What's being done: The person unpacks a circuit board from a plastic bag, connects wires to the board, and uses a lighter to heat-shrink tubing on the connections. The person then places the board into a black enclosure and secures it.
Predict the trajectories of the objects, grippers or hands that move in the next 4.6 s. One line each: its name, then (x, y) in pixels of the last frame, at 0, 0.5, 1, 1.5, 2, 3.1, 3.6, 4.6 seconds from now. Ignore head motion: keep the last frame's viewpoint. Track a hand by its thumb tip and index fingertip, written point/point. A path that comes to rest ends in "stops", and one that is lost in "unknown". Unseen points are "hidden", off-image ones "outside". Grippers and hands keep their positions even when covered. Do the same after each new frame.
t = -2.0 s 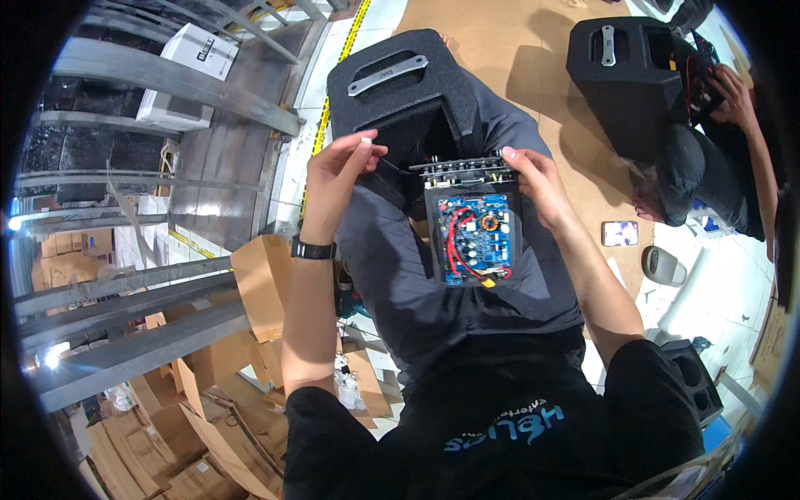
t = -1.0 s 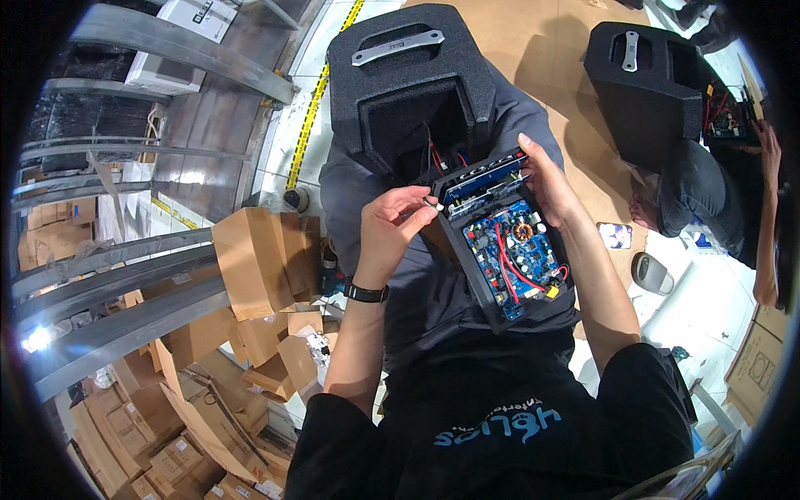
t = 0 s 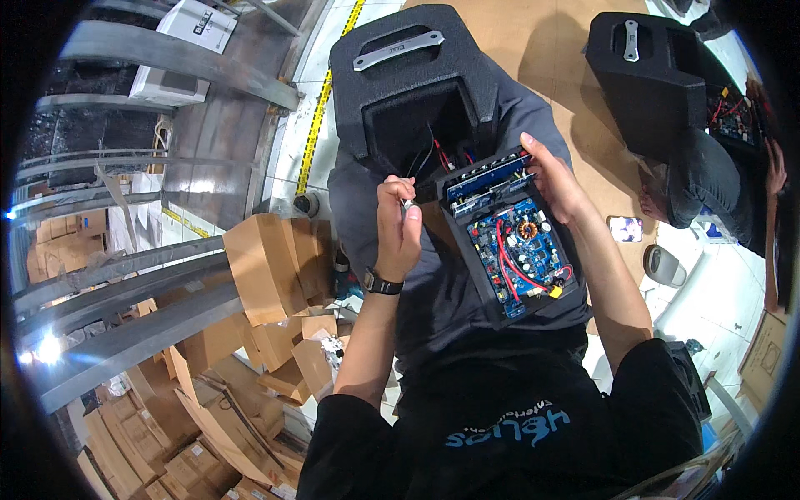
amplifier module with blue circuit board: (508, 237) (507, 240) (521, 245) (521, 232) (505, 195) (487, 87) (493, 96) (474, 102)
black cable with white connector: (408, 203) (410, 203) (453, 225) (444, 193) (403, 141) (388, 81) (388, 87) (397, 105)
left hand: (413, 205)/(413, 195) (400, 212)/(409, 195) (451, 237)/(454, 220) (443, 203)/(445, 181) (408, 151)/(404, 134) (387, 87)/(385, 82) (384, 92)/(381, 85) (389, 113)/(386, 107)
right hand: (525, 135)/(511, 165) (528, 141)/(513, 169) (545, 152)/(537, 174) (558, 153)/(550, 161) (565, 113)/(550, 101) outside/(457, 7) outside/(454, 20) (421, 9)/(455, 41)

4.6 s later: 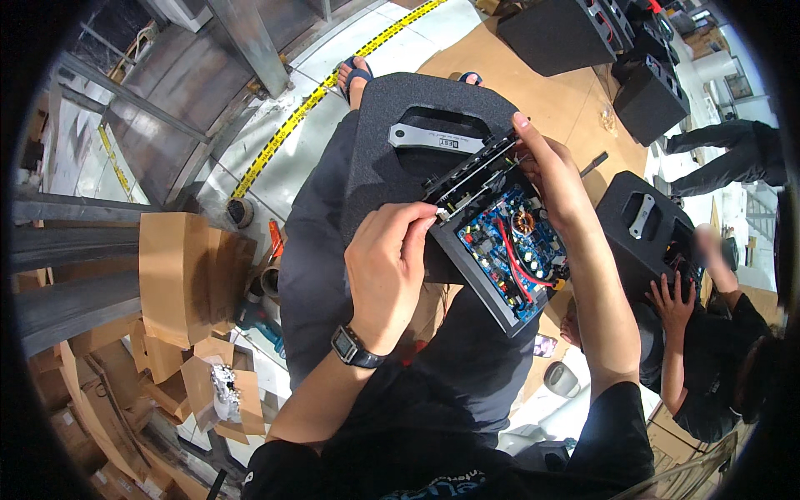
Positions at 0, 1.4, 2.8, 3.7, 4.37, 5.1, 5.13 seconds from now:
left hand: (424, 218)/(425, 210) (419, 221)/(422, 214) (427, 216)/(422, 208) (429, 223)/(429, 215) (427, 222)/(427, 214) (429, 229)/(417, 220) (429, 230)/(414, 221)
right hand: (519, 117)/(510, 154) (445, 230)/(447, 215) (445, 227)/(450, 210) (447, 232)/(448, 213) (449, 235)/(450, 218) stops

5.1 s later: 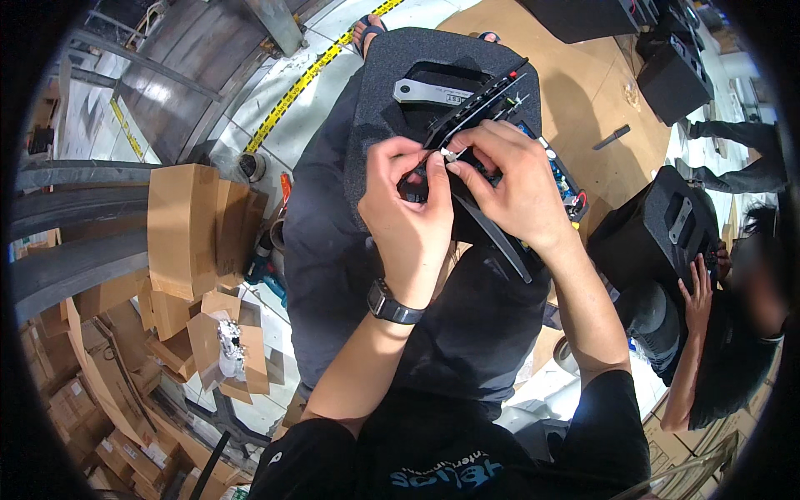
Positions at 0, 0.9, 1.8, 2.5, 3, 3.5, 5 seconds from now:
left hand: (437, 156)/(421, 146) (435, 148)/(415, 149) (429, 151)/(407, 150) (425, 156)/(405, 153) (427, 155)/(397, 155) (427, 156)/(402, 151) (425, 165)/(428, 155)

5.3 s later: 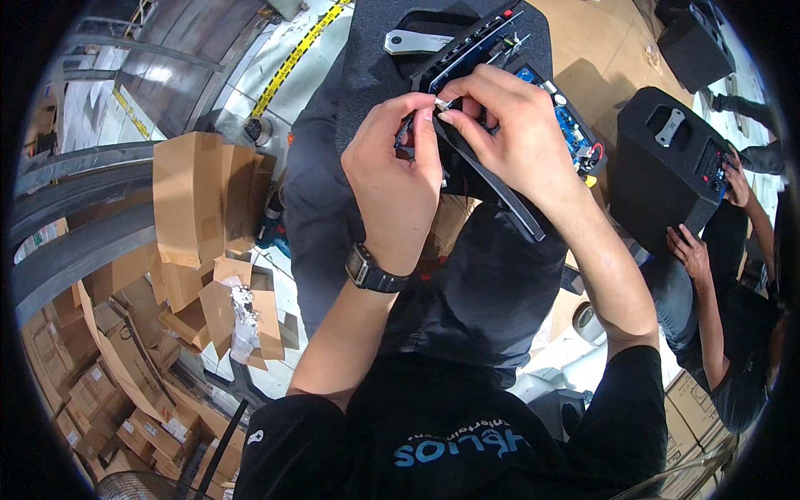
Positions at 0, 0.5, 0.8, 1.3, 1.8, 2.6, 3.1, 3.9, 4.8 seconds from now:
amplifier module with blue circuit board: (518, 122) (517, 122) (517, 123) (517, 122) (517, 121) (517, 120) (518, 121) (497, 110) (496, 104)
black cable with white connector: (438, 104) (438, 103) (437, 103) (438, 104) (438, 102) (437, 104) (439, 104) (399, 111) (408, 106)
left hand: (427, 111)/(428, 100) (430, 108)/(424, 99) (428, 105)/(393, 95) (430, 103)/(396, 102) (428, 102)/(403, 101) (429, 105)/(398, 96) (430, 106)/(392, 94) (390, 108)/(358, 101) (401, 114)/(390, 103)
right hand: (456, 117)/(452, 97) (453, 115)/(450, 94) (458, 116)/(454, 97) (457, 118)/(453, 98) (454, 117)/(449, 95) (455, 117)/(446, 96) (456, 120)/(450, 102) (417, 129)/(417, 110) (417, 121)/(420, 105)

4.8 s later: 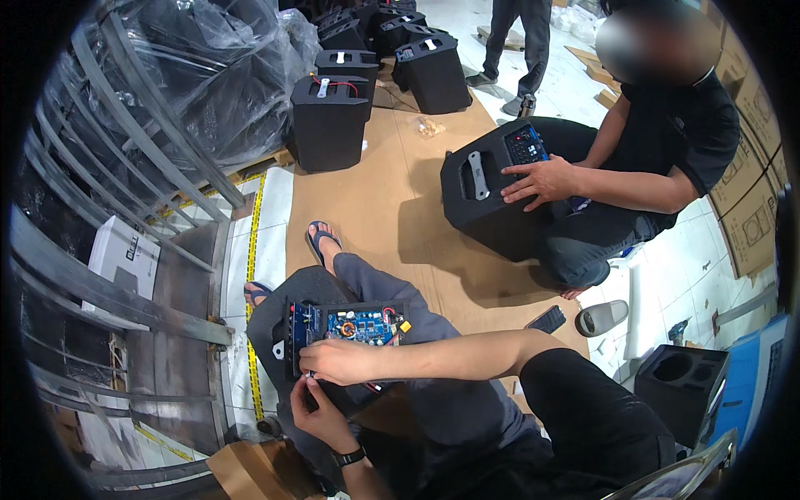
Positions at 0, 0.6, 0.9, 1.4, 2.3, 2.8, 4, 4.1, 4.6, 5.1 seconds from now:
amplifier module with blue circuit board: (342, 334) (343, 333) (359, 326) (354, 337) (349, 341) stops

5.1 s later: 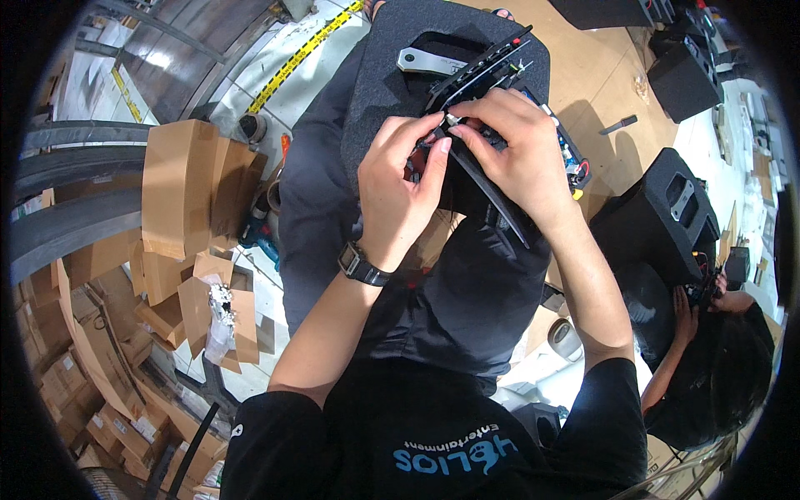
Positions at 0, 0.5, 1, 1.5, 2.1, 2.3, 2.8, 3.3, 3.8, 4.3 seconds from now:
left hand: (444, 140)/(440, 118) (449, 140)/(442, 116) (454, 136)/(442, 127) (451, 129)/(440, 129) (450, 126)/(445, 110) (450, 122)/(445, 108) (436, 121)/(435, 107) (439, 116)/(433, 105) (374, 130)/(360, 118) (276, 105)/(263, 65)
right hand: (461, 132)/(461, 113) (463, 139)/(458, 115) (463, 136)/(458, 117) (460, 131)/(455, 113) (561, 109)/(564, 89) (591, 107)/(575, 95) (586, 106)/(571, 94) (601, 155)/(574, 132) (603, 178)/(583, 155) (445, 281)/(447, 272)

